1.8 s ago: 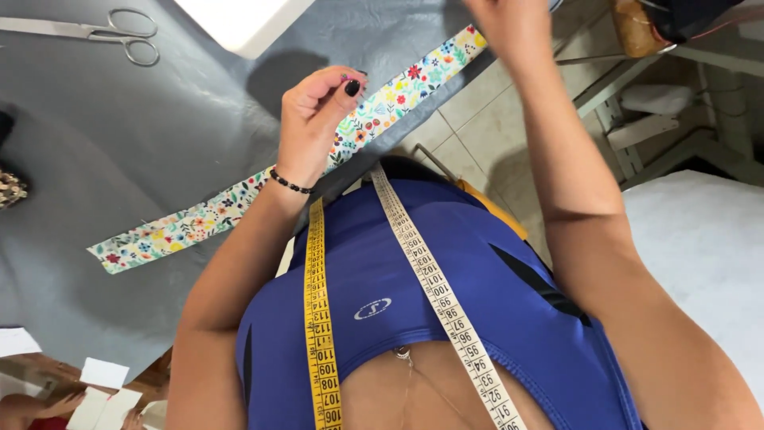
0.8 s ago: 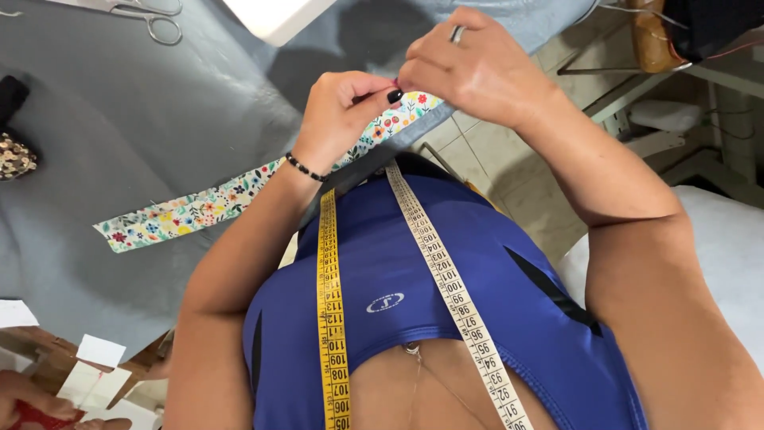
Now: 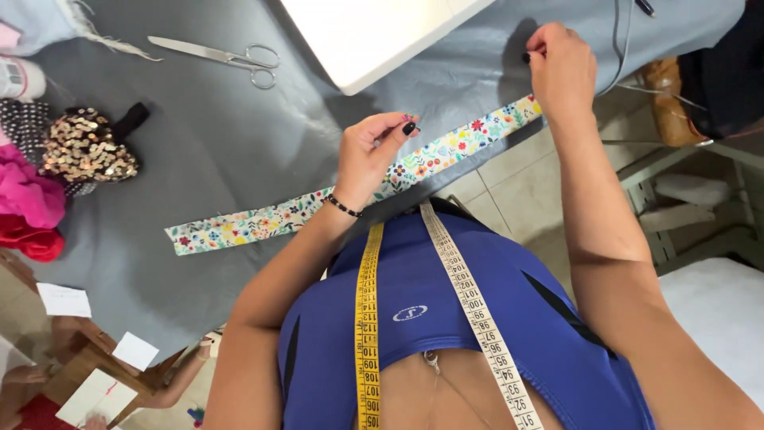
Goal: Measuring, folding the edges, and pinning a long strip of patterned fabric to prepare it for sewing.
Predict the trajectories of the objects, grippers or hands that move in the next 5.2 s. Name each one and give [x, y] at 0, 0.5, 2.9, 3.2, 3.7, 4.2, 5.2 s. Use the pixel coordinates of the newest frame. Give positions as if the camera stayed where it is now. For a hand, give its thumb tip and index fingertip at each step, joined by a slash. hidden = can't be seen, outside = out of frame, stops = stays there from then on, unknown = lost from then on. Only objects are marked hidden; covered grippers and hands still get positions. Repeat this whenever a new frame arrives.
floral fabric strip: [382, 185] [382, 185] [337, 202] [342, 195] [354, 163] [359, 157] [367, 167]
left hand: [408, 127]/[414, 121] [413, 133]/[422, 131] [294, 230]/[283, 211] [251, 231]/[236, 214] [226, 219]/[230, 220] [314, 201]/[309, 175] [233, 216]/[229, 204]
right hand: [541, 54]/[535, 48] [433, 122]/[440, 121] [479, 133]/[476, 108] [504, 131]/[508, 126] [526, 91]/[520, 95] [531, 110]/[512, 121] [536, 68]/[538, 58]

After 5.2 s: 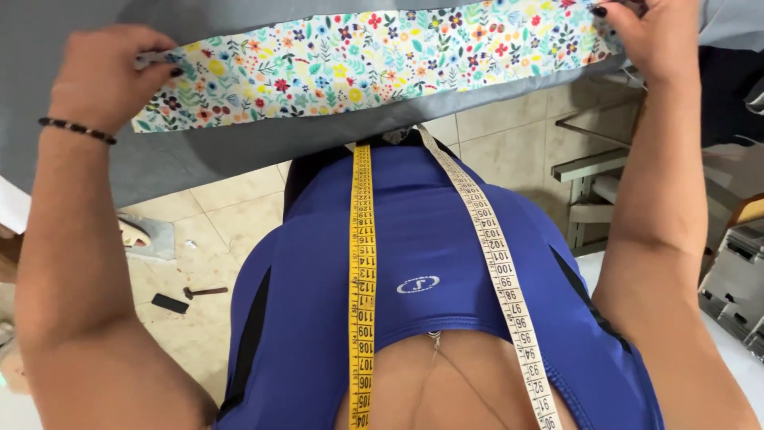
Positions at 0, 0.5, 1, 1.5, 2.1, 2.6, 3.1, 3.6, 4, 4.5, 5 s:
floral fabric strip: [382, 57] [362, 62] [357, 63] [353, 71] [363, 71] [364, 71] [345, 63] [341, 74] [350, 75] [361, 71] [341, 72]
left hand: [173, 66]/[169, 46] [117, 80]/[124, 78] [97, 93]/[111, 88] [119, 101]/[135, 101] [132, 125]/[136, 99] [145, 108]/[103, 72] [122, 107]/[102, 94] [101, 102]/[81, 97] [111, 102]/[93, 87] [116, 93]/[91, 86] [222, 88]/[209, 27]

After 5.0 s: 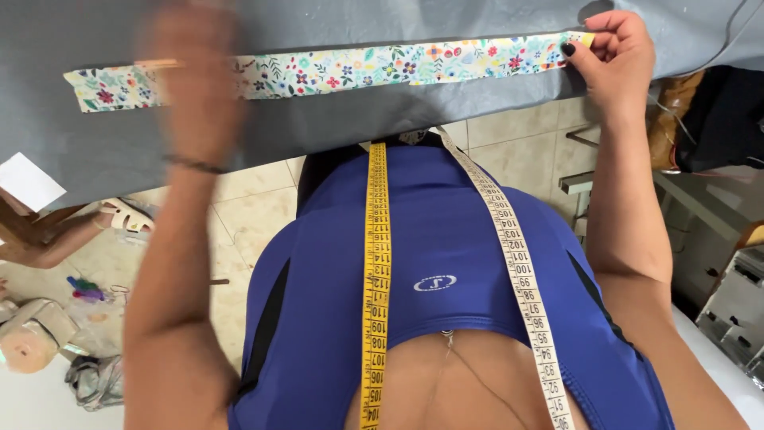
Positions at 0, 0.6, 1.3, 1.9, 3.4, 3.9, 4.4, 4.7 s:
left hand: [213, 79]/[203, 19] [430, 125]/[443, 65] [426, 126]/[438, 70] [482, 120]/[514, 60] [486, 120]/[517, 68] [494, 120]/[522, 69] [491, 61]/[496, 73] [493, 62]/[511, 38]
right hand: [568, 42]/[589, 24] [567, 41]/[591, 24] [467, 113]/[507, 39] [597, 49]/[589, 51] unknown

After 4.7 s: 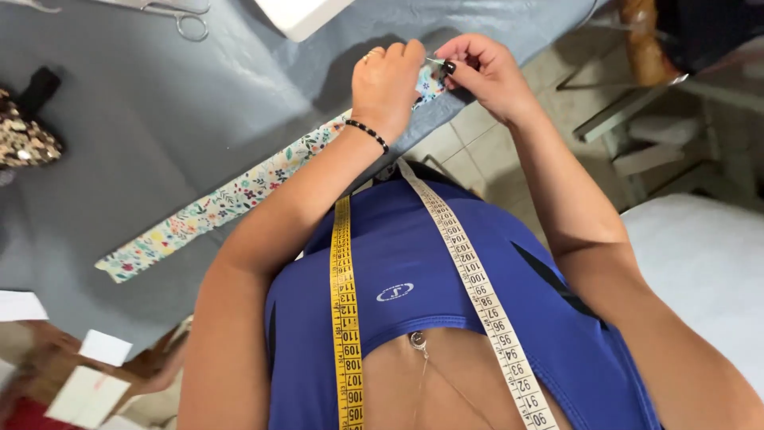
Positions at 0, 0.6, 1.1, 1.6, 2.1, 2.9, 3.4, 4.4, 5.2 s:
floral fabric strip: [283, 166] [288, 156] [292, 156] [293, 156] [278, 166] [296, 161] [283, 172] [288, 162] [316, 150]
left hand: [408, 91]/[409, 68] [402, 92]/[406, 84] [411, 96]/[408, 93] [414, 97]/[410, 88] [404, 103]/[391, 99] [396, 115]/[412, 78] [361, 189]/[342, 138] [325, 172]/[324, 151] [318, 147]/[297, 140]
right hand: [449, 65]/[442, 56] [457, 94]/[439, 87] [449, 91]/[435, 88] [445, 86]/[438, 75] [453, 91]/[450, 85] [454, 72]/[456, 70] [474, 44]/[476, 36] [499, 19]/[506, 2] outside

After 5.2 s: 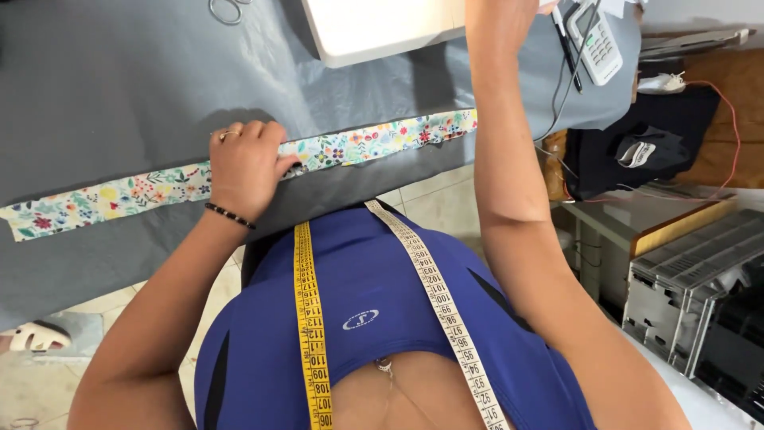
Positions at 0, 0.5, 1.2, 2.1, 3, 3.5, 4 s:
floral fabric strip: [281, 161] [270, 153] [290, 151] [295, 159] [291, 154] [275, 156] [336, 138]
left hand: [293, 159]/[275, 146] [299, 156]/[287, 150] [302, 145]/[298, 140] [312, 151]/[289, 153] [293, 153]/[295, 155] [239, 166]/[245, 154] [164, 166]/[157, 154]
right hand: outside/[507, 18] [490, 2]/[490, 19] [359, 135]/[343, 133] [333, 152]/[322, 151] [322, 151]/[321, 134] [425, 124]/[430, 119] unknown

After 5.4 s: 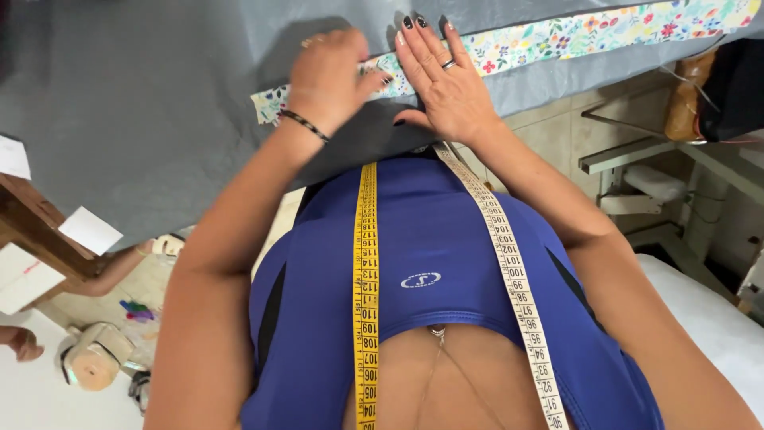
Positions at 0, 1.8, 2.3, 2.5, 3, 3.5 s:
floral fabric strip: [507, 48] [525, 35] [500, 47] [504, 44] [510, 46] [523, 46]
left hand: [387, 75]/[361, 62] [374, 73]/[352, 73] [383, 79]/[359, 84] [381, 80]/[354, 84] [384, 79]/[378, 81] [390, 85]/[397, 86]

